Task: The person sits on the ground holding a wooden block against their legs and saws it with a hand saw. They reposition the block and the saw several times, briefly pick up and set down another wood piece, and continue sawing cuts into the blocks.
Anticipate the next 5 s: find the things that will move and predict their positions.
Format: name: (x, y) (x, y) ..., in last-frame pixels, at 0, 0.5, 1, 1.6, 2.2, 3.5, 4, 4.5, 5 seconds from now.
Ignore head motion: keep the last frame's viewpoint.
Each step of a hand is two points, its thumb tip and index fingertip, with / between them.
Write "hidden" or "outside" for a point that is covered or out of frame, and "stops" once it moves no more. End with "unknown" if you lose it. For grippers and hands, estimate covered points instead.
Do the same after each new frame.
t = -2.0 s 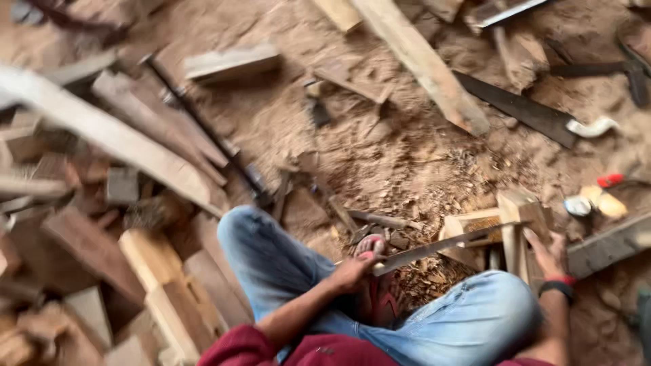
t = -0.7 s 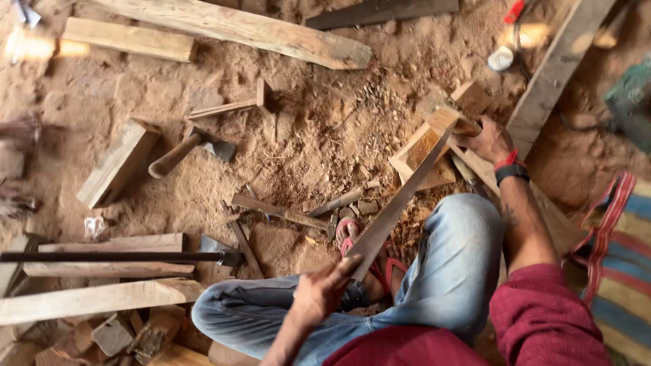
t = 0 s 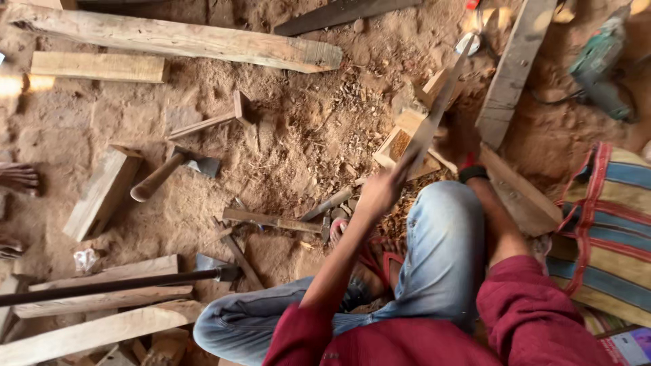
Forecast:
hand saw with pale handle: (425, 130) (382, 196) (381, 206) (387, 201) (396, 186) (396, 182) (408, 168) (458, 73) (405, 161)
long wooden beam with notched end: (490, 175) (487, 165) (490, 163) (496, 161) (487, 164) (497, 153) (497, 152) (493, 155) (492, 156)
left hand: (409, 177)/(416, 146) (362, 252)/(366, 222) (347, 282)/(351, 257) (358, 281)/(360, 255) (372, 246)/(379, 220) (366, 253)/(373, 229) (381, 249)/(383, 227) (430, 136)/(436, 107) (386, 228)/(389, 200)
right hand: (426, 134)/(447, 120) (427, 126)/(450, 112) (421, 139)/(447, 100) (422, 134)/(437, 91) (421, 140)/(446, 100) (429, 135)/(452, 85) (427, 130)/(446, 91) (437, 128)/(452, 96) (418, 133)/(444, 90)

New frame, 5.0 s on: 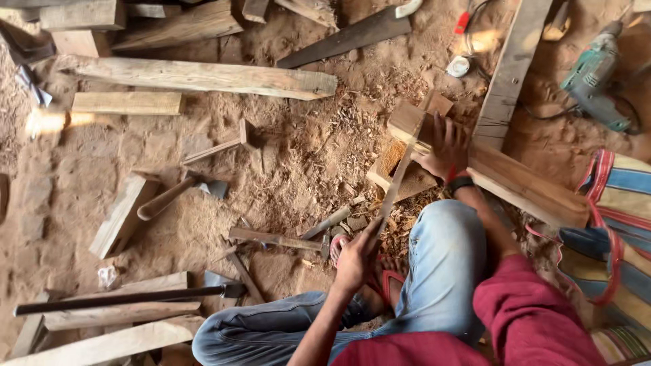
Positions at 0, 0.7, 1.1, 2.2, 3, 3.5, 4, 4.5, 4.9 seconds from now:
hand saw with pale handle: (398, 178) (402, 171) (445, 93) (400, 173) (392, 191) (387, 200) (387, 192) (388, 210) (430, 114)
left hand: (383, 244)/(383, 216) (379, 238)/(377, 211) (424, 150)/(428, 122) (381, 222)/(388, 195) (361, 259)/(366, 237) (360, 277)/(361, 252) (357, 262)/(361, 239) (362, 294)/(361, 265) (417, 164)/(417, 139)
right hand: (416, 150)/(438, 108) (421, 138)/(437, 112) (426, 142)/(438, 113) (427, 141)/(445, 112) (432, 151)/(457, 110) (427, 163)/(432, 106) (414, 145)/(441, 110) (416, 159)/(434, 119) (417, 149)/(427, 117)

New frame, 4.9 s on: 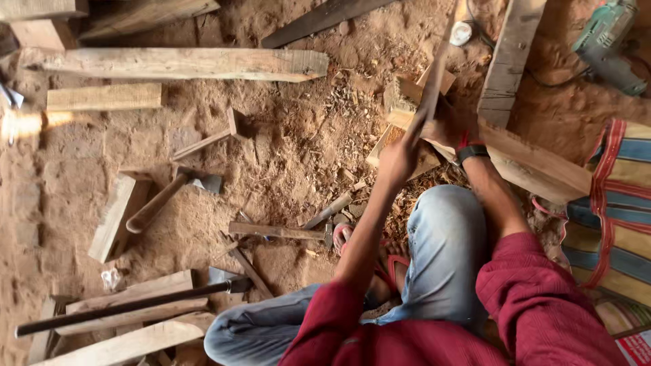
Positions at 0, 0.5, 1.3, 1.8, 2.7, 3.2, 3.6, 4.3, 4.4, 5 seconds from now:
hand saw with pale handle: (432, 86) (390, 201) (389, 207) (354, 260) (436, 70) (348, 270) (389, 181) (424, 100) (404, 148) (350, 253)
left hand: (420, 143)/(420, 115) (367, 289)/(370, 266) (377, 292)/(376, 269) (356, 321)/(348, 300) (423, 130)/(424, 98) (349, 319)/(344, 296) (366, 260)/(370, 241) (406, 158)/(408, 128) (386, 208)/(391, 180) (349, 294)/(345, 271)
right hand: (418, 124)/(428, 89) (417, 124)/(433, 80) (416, 131)/(435, 82) (417, 125)/(439, 78) (417, 127)/(435, 91) (420, 118)/(435, 80) (411, 132)/(437, 83) (412, 128)/(438, 84) (411, 131)/(437, 83) (415, 132)/(430, 87)

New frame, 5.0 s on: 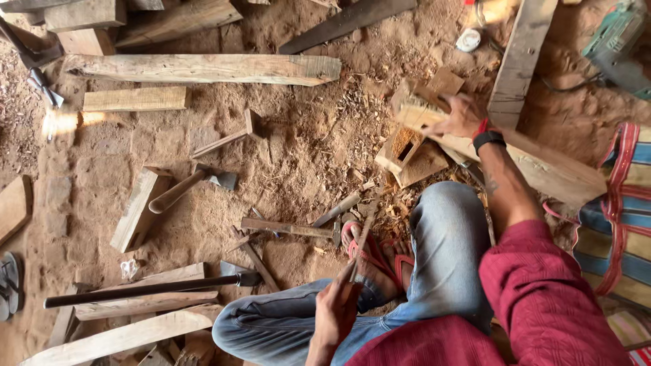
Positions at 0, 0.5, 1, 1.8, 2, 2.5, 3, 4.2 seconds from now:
hand saw with pale handle: (358, 249) (400, 173) (439, 76) (400, 170) (405, 163) (427, 114) (393, 206) (431, 102)
left hand: (356, 290)/(352, 266) (379, 247)/(381, 218) (432, 134)/(425, 102) (371, 254)/(375, 235) (379, 238)/(381, 214) (413, 164)/(415, 132) (366, 299)/(367, 273) (415, 154)/(421, 126)
right hand: (425, 136)/(440, 93) (421, 133)/(447, 84) (423, 125)/(448, 83) (418, 131)/(433, 90) (422, 133)/(443, 98) (423, 133)/(437, 99) (426, 132)/(437, 100) (417, 129)/(450, 83)

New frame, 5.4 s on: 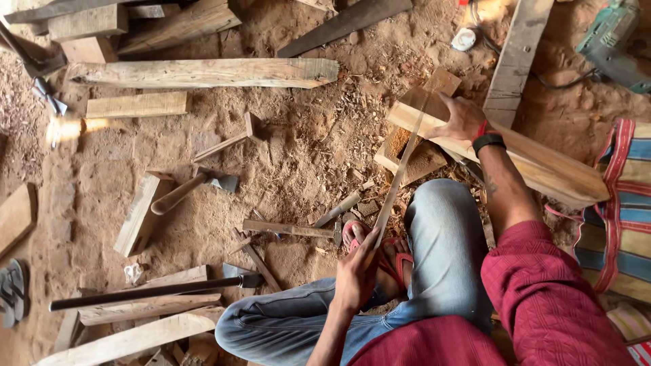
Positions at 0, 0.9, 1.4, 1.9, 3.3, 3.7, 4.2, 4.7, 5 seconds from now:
hand saw with pale handle: (401, 171) (418, 132) (385, 197) (379, 187) (427, 83) (371, 254) (341, 233) (348, 208) (344, 186)
long wooden beam with notched end: (500, 150) (503, 144) (499, 150) (490, 138) (481, 143) (494, 147) (481, 144) (496, 125) (537, 117)
left hand: (377, 256)/(376, 231) (400, 205)/(401, 178) (361, 274)/(362, 259) (372, 252)/(367, 229) (420, 145)/(418, 115) (370, 291)/(363, 264) (353, 250)/(338, 227) (359, 239)/(344, 221) (358, 237)/(341, 219)
right hand: (424, 138)/(439, 87) (428, 128)/(444, 94) (425, 130)/(442, 86) (423, 118)/(443, 84) (420, 129)/(437, 96) (422, 126)/(444, 80) (471, 144)/(495, 93) (512, 123)/(555, 92) (570, 83)/(585, 71)

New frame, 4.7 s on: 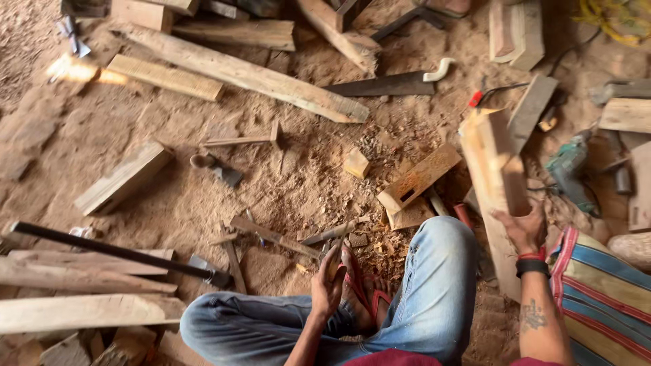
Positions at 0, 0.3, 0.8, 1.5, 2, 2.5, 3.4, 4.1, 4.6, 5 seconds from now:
hand saw with pale handle: (342, 236) (344, 215) (346, 227) (349, 232) (344, 242) (395, 207) (389, 182) (365, 127) (331, 190) (319, 187)
long wooden beam with notched end: (500, 193) (543, 189) (472, 213) (456, 207) (463, 212) (443, 208) stops
left hand: (343, 269)/(335, 247) (342, 266)/(332, 245) (345, 267)/(336, 246) (346, 274)/(338, 251) (347, 271)/(337, 249) (339, 270)/(343, 262) (345, 250)/(347, 243) (362, 192)/(353, 179) (332, 238)/(323, 227) (321, 238)/(315, 230)
right hand: (492, 208)/(526, 194) (542, 188)/(552, 185) (501, 193)/(477, 193) (447, 212)/(473, 181) (472, 229)/(479, 187) (518, 110)/(500, 104) (445, 122)/(445, 127) (379, 179)/(376, 182) (386, 187)/(392, 192) (399, 179)/(406, 184)

